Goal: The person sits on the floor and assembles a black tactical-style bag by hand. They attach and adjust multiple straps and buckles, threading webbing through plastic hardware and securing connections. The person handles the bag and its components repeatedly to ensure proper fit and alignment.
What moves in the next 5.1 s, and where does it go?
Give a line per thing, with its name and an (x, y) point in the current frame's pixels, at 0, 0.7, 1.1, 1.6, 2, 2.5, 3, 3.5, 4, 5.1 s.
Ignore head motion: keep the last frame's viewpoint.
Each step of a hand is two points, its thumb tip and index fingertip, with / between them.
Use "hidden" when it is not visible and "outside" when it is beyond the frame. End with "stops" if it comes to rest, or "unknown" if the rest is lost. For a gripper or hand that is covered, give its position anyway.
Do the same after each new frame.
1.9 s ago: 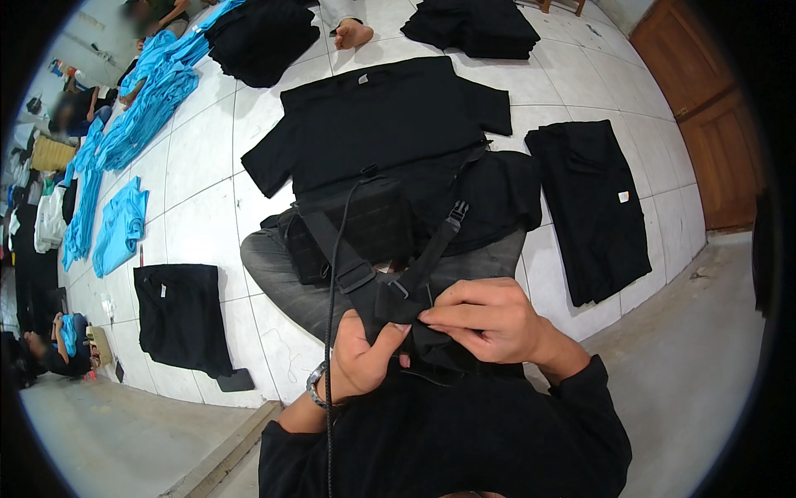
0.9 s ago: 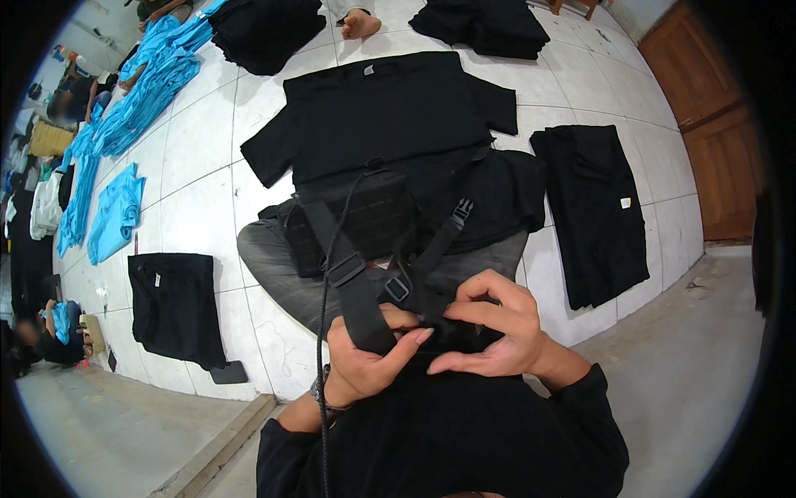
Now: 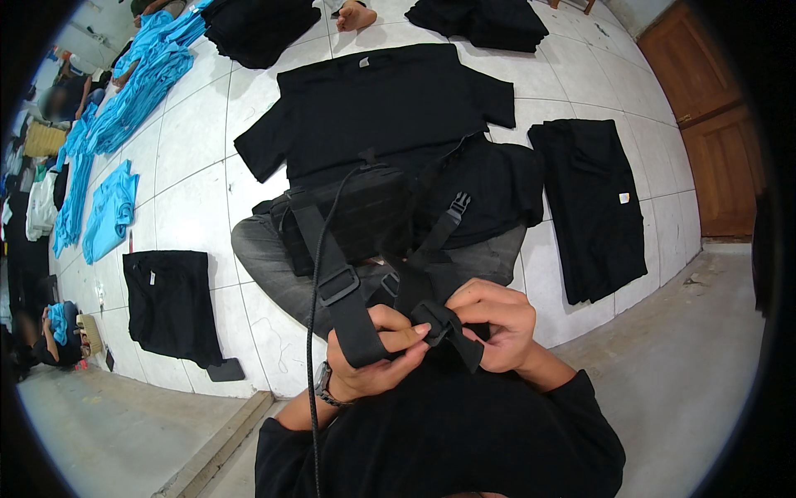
left hand: (425, 338)/(425, 329) (415, 332)/(418, 301) (407, 327)/(414, 314) (409, 324)/(412, 313) (408, 328)/(410, 320) (407, 327)/(412, 319) (411, 335)/(419, 319) (412, 347)/(424, 341) (405, 348)/(421, 344) (409, 336)/(415, 313)
right hand: (449, 337)/(449, 320) (462, 328)/(450, 324) (455, 342)/(446, 338) (447, 348)/(452, 346) (473, 332)/(473, 335) (465, 351)/(466, 350) (453, 337)/(441, 329) (446, 345)/(443, 338) (441, 339)/(434, 325) (435, 331)/(438, 327)

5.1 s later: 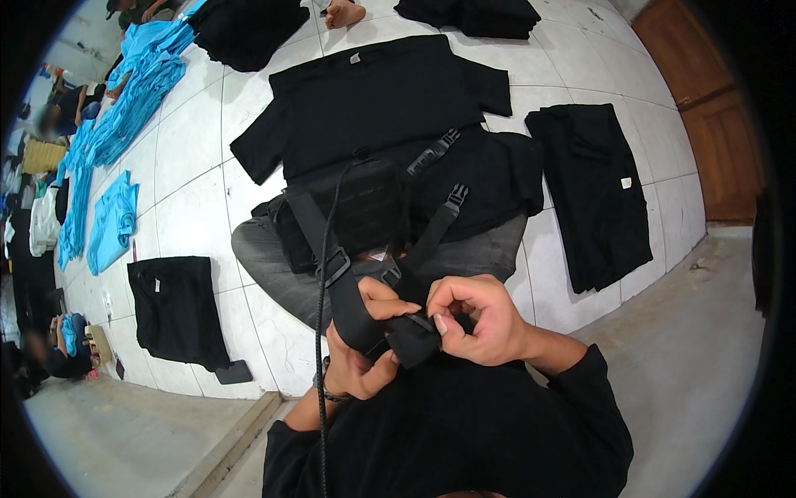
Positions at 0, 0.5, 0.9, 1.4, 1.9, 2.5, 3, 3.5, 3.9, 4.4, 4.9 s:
left hand: (406, 333)/(411, 310) (431, 354)/(423, 321) (412, 327)/(410, 315) (408, 330)/(412, 320) (414, 333)/(413, 324) (399, 326)/(407, 314) (363, 346)/(374, 344) (390, 347)/(395, 355) (393, 351)/(399, 356) (391, 338)/(404, 341) (396, 338)/(406, 339)
right hand: (432, 328)/(436, 323) (433, 329)/(437, 329) (433, 311)/(442, 322) (432, 312)/(439, 322) (437, 332)/(450, 336) (433, 330)/(434, 329) (431, 357)/(428, 338) (424, 350)/(427, 339) (424, 361)/(431, 350) (421, 348)/(424, 333) (427, 345)/(433, 336)

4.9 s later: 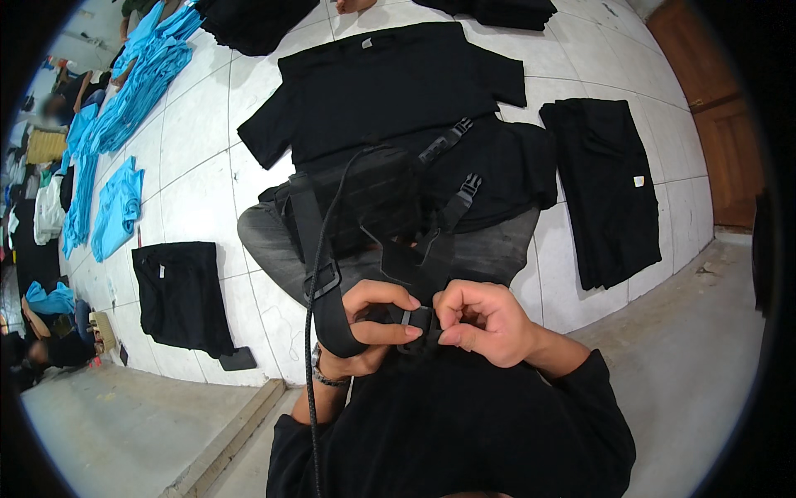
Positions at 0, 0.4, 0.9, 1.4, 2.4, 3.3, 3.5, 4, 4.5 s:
left hand: (406, 330)/(417, 333) (404, 324)/(413, 326) (404, 323)/(416, 324) (404, 323)/(410, 328) (402, 325)/(415, 325) (413, 329)/(414, 316) (415, 331)/(420, 314) (415, 335)/(415, 323) (402, 345)/(405, 331)
right hand: (438, 340)/(444, 330) (428, 327)/(434, 321) (428, 326)/(439, 325) (436, 308)/(442, 313) (433, 328)/(456, 324) (436, 324)/(441, 319) (441, 336)/(443, 326) (442, 342)/(444, 339) (458, 317)/(468, 318)

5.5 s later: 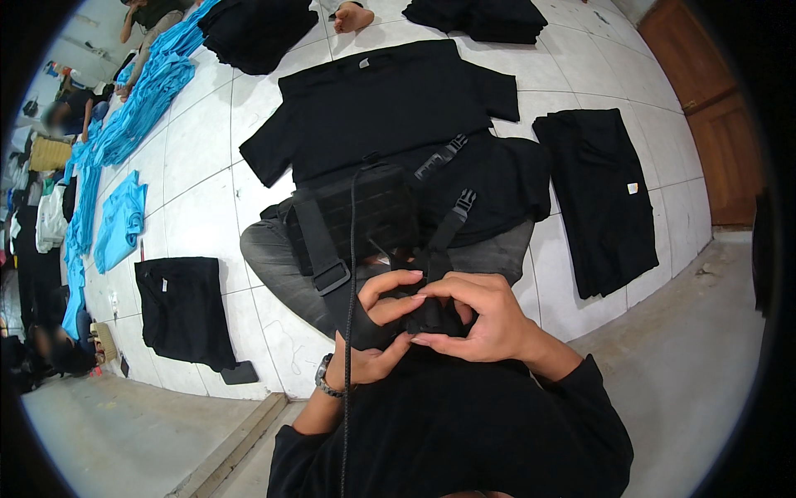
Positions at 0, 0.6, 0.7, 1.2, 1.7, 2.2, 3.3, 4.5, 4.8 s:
left hand: (413, 329)/(423, 301) (420, 320)/(419, 303) (419, 320)/(417, 308) (380, 315)/(377, 315) (408, 338)/(398, 331) (397, 338)/(386, 339) (362, 303)/(355, 305) (434, 355)/(437, 285) (418, 360)/(438, 289)
right hand: (421, 351)/(425, 293) (439, 353)/(432, 304) (441, 346)/(435, 302) (484, 327)/(480, 282) (473, 344)/(472, 295) (473, 347)/(470, 301) (495, 332)/(466, 282) (437, 319)/(434, 304) (435, 328)/(437, 312)

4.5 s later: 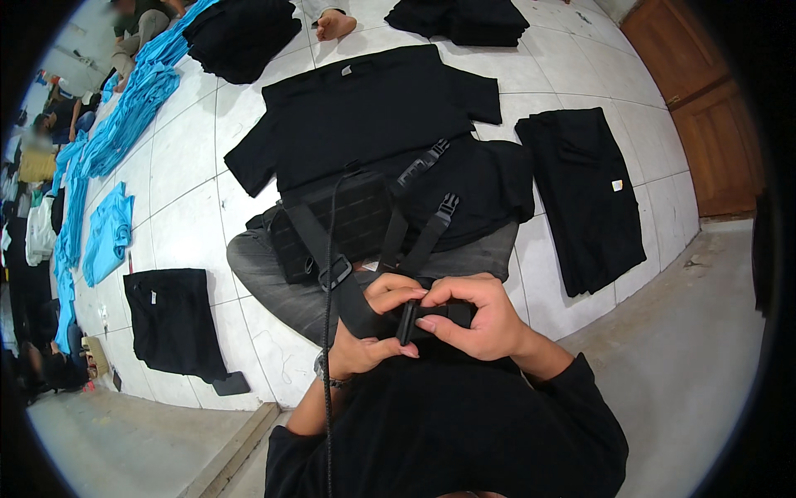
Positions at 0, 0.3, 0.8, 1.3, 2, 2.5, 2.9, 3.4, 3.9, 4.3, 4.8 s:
black tactical bag with straps: (343, 227) (343, 226) (343, 225) (344, 226) (342, 227) (343, 226) (342, 227) (342, 227) (347, 230) (358, 226) (382, 218)
left hand: (422, 360)/(422, 290) (406, 366)/(424, 294) (394, 351)/(425, 295) (400, 346)/(416, 280) (394, 332)/(413, 284) (418, 344)/(408, 295) (418, 343)/(408, 300) (421, 349)/(419, 304) (410, 321)/(414, 290) (361, 300)/(367, 271) (318, 305)/(332, 273)
right hand: (424, 324)/(421, 310) (422, 334)/(423, 318) (421, 333)/(419, 317) (422, 318)/(418, 310) (430, 297)/(421, 305) (446, 298)/(434, 301) (443, 312)/(424, 289) (441, 325)/(418, 299) (430, 302)/(412, 279) (464, 296)/(431, 265) (523, 285)/(477, 262)

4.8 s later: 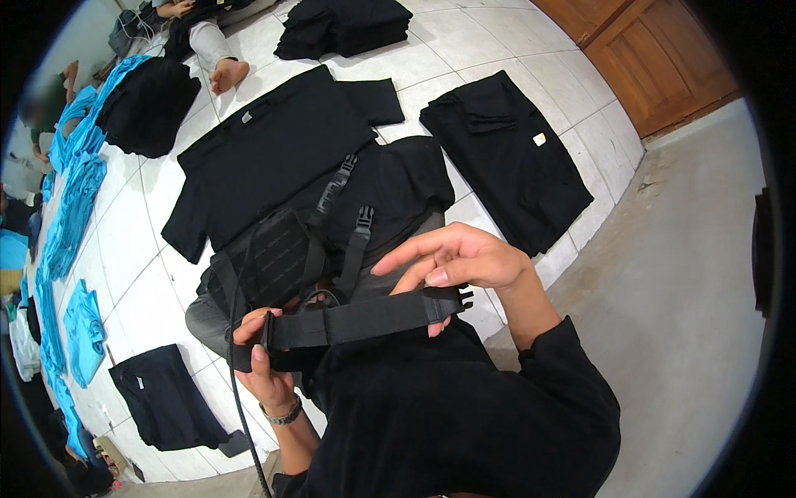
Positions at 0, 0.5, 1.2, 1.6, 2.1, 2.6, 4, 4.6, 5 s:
black tactical bag with straps: (281, 259) (258, 275) (220, 309) (226, 307) (246, 293) (248, 291) (250, 288) stops
left hand: (257, 351)/(263, 319) (350, 401)/(340, 360) (269, 444)/(287, 418) (295, 427)/(272, 373) (309, 405)/(297, 346) (371, 350)/(334, 293) (377, 379)/(351, 319) (371, 372)/(341, 333) (366, 367)/(340, 355)
right hand: (433, 279)/(382, 271) (428, 361)/(386, 338) (634, 216)/(578, 172) (544, 194)/(519, 158) (496, 234)/(464, 195) (438, 308)/(421, 275) (372, 346)/(362, 338) (364, 344)/(358, 333) (367, 349)/(355, 333)

